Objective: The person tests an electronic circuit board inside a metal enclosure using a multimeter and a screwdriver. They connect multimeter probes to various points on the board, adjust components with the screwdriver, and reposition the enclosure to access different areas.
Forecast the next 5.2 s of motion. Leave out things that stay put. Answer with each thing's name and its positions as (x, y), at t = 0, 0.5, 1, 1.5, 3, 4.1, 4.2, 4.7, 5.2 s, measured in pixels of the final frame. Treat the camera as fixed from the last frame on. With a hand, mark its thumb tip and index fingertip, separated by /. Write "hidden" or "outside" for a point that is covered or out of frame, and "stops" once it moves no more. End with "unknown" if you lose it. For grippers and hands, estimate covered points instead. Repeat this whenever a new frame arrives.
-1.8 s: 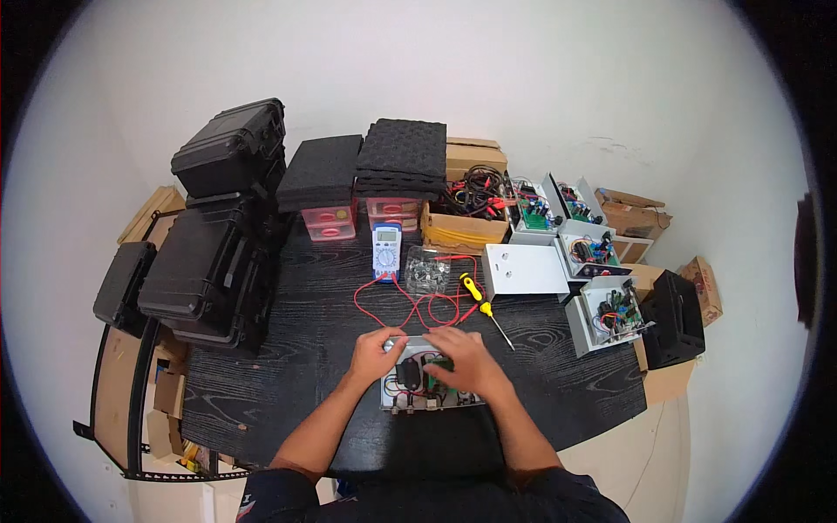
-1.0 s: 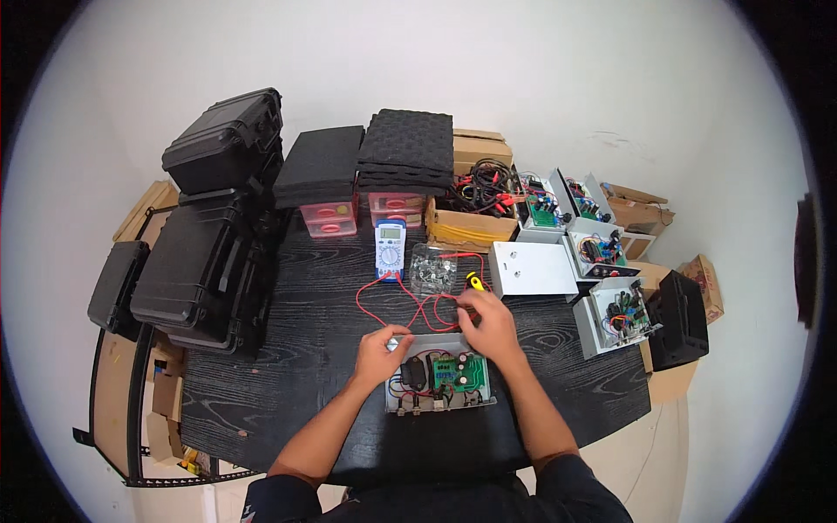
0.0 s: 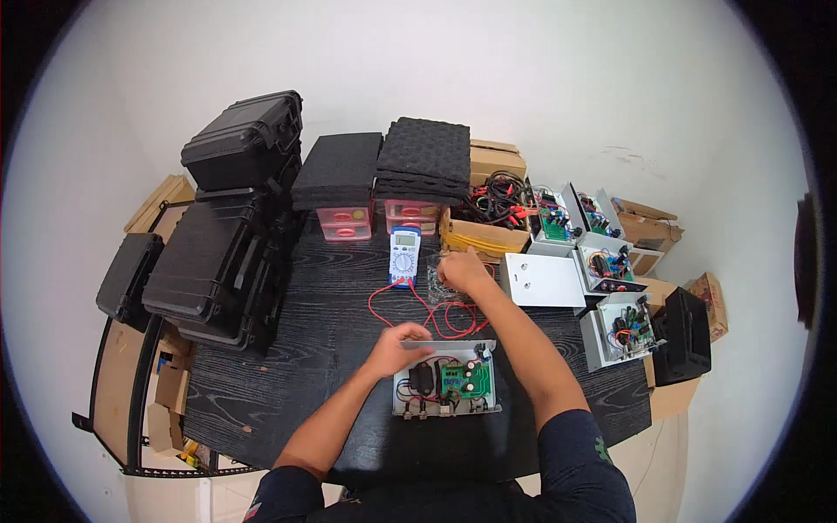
small metal screw: hidden hidden (410, 321) (400, 311) (400, 313) (401, 312) (402, 312) (428, 326) (429, 338)
left hand: (426, 340)/(426, 336) (424, 339)/(418, 330) (409, 323)/(407, 313) (397, 313)/(397, 303) (396, 310)/(398, 305) (398, 311)/(401, 306) (398, 311)/(401, 306) (421, 328)/(416, 311) (424, 345)/(419, 325)
right hand: (447, 279)/(446, 281) (447, 281)/(447, 278) (417, 325)/(420, 320) (453, 278)/(450, 275) (452, 285)/(450, 285) (457, 284)/(453, 282) (457, 283)/(454, 281) (434, 326)/(430, 321) (437, 340)/(431, 334)

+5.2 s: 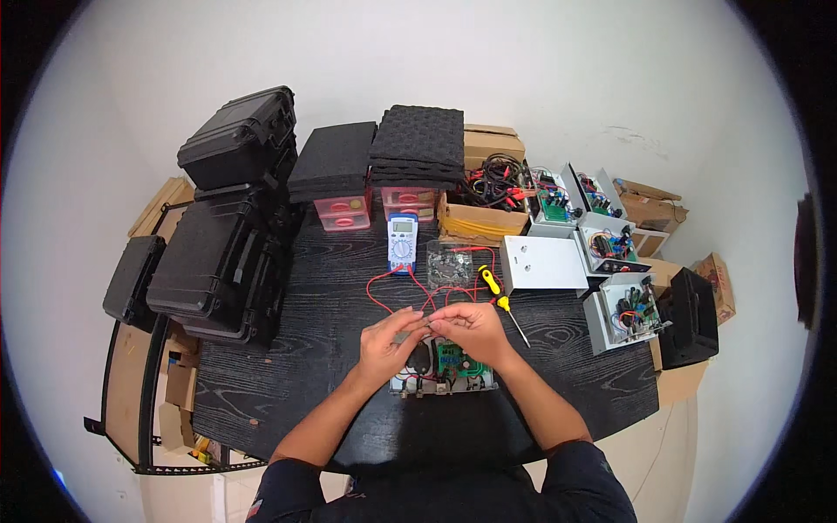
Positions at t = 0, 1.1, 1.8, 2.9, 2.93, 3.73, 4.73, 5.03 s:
left hand: (423, 330)/(417, 310) (418, 344)/(416, 337) (419, 361)/(412, 340) (417, 370)/(415, 346) (417, 370)/(415, 346) (416, 372)/(413, 348) (407, 358)/(406, 334) (393, 393)/(389, 368)
right hand: (435, 326)/(430, 319) (434, 340)/(434, 325) (432, 359)/(426, 340) (434, 362)/(427, 350) (434, 362)/(427, 350) (434, 362)/(426, 347) (445, 406)/(432, 372) (469, 382)/(466, 344)

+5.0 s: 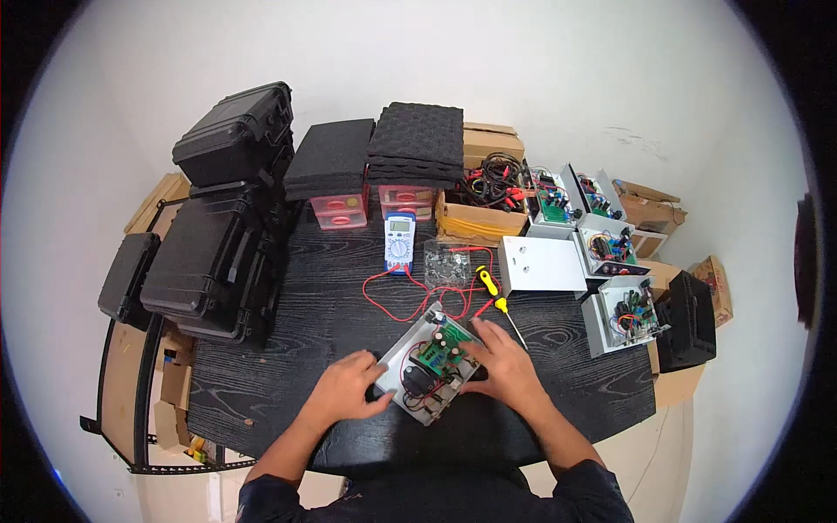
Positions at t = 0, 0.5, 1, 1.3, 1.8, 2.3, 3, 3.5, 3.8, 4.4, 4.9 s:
open metal enclosure with green circuit board: (429, 363) (429, 373) (413, 352) (416, 350) (427, 353) (426, 331) (413, 321) stops
left hand: (389, 395)/(385, 370) (408, 433)/(421, 423) (445, 399)/(448, 390) (438, 391)/(442, 381) (427, 404)/(427, 393) (431, 384)/(426, 358) (413, 364)/(402, 331) (422, 352)/(434, 328) (419, 352)/(435, 329) stops
right hand: (466, 384)/(463, 346) (449, 351)/(447, 305) (400, 339)/(387, 308) (463, 321)/(461, 301) (465, 385)/(476, 350) (428, 390)/(436, 358) (424, 374)/(429, 345) (433, 370)/(436, 338) (452, 276)/(448, 268) (447, 255)/(447, 254) (437, 345)/(437, 340)

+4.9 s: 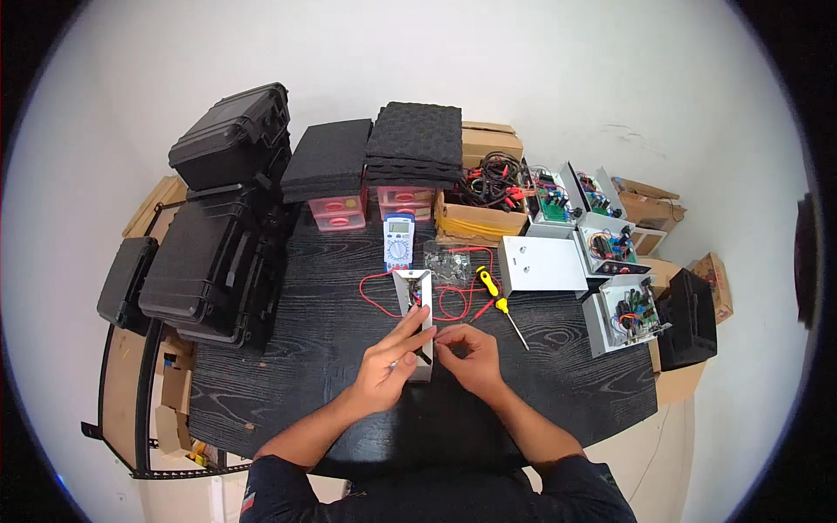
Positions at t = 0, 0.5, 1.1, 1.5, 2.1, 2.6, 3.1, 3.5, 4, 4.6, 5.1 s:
open metal enclosure with green circuit board: (415, 326) (416, 326) (415, 326) (414, 326) (415, 326) (422, 324) (430, 325) (434, 350) (420, 357) stops
left hand: (415, 354)/(431, 329) (416, 354)/(433, 329) (416, 353)/(432, 328) (416, 354)/(433, 329) (416, 353)/(432, 328) (429, 360)/(442, 327) (424, 381)/(391, 275) (436, 396)/(434, 298) (431, 396)/(431, 319) (430, 397)/(428, 312) (430, 397)/(428, 313)
right hand: (439, 347)/(439, 342) (438, 348)/(438, 343) (441, 347)/(438, 338) (444, 361)/(439, 343) (439, 356)/(437, 338) (440, 345)/(442, 341) (447, 341)/(445, 348) (477, 332)/(474, 322) (476, 287)/(480, 285) (461, 265)/(460, 262) (458, 259)/(460, 255)

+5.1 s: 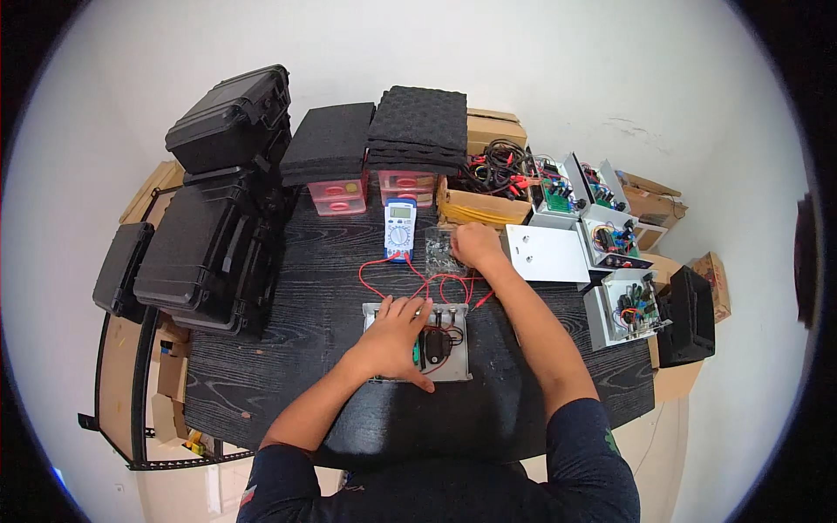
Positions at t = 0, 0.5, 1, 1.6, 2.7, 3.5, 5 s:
left hand: (429, 387)/(428, 301) (431, 388)/(430, 301) (430, 388)/(429, 301) (436, 323)/(435, 317) (430, 316)/(427, 316) (428, 316)/(428, 317) (427, 311)/(428, 306)
right hand: (459, 247)/(461, 243) (443, 256)/(443, 255) (453, 259)/(450, 257) (448, 312)/(449, 310) (433, 263)/(433, 258) (440, 247)/(441, 242) (440, 303)/(436, 300)

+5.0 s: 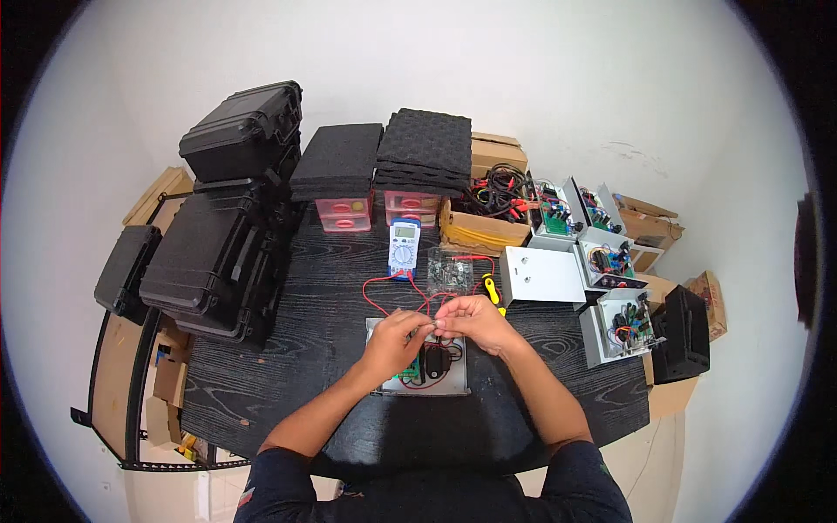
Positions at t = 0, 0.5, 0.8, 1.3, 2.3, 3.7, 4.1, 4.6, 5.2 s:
open metal enclosure with green circuit board: (416, 357) (416, 357) (416, 357) (416, 357) (417, 356) (419, 335) stops
small metal screw: (434, 324) (432, 326) (434, 324) (439, 345) hidden hidden hidden hidden hidden
left hand: (428, 327)/(429, 322) (428, 330)/(425, 324) (428, 333)/(432, 322) (427, 346)/(429, 340) (430, 400)/(430, 349) (399, 400)/(399, 310) (407, 384)/(432, 321) stops
right hand: (441, 319)/(436, 316) (438, 325)/(434, 323) (439, 323)/(432, 324) (450, 352)/(450, 344) (443, 375)/(447, 348) (425, 386)/(439, 326) (429, 385)/(441, 326) (432, 271)/(433, 272) (432, 275)/(436, 272)

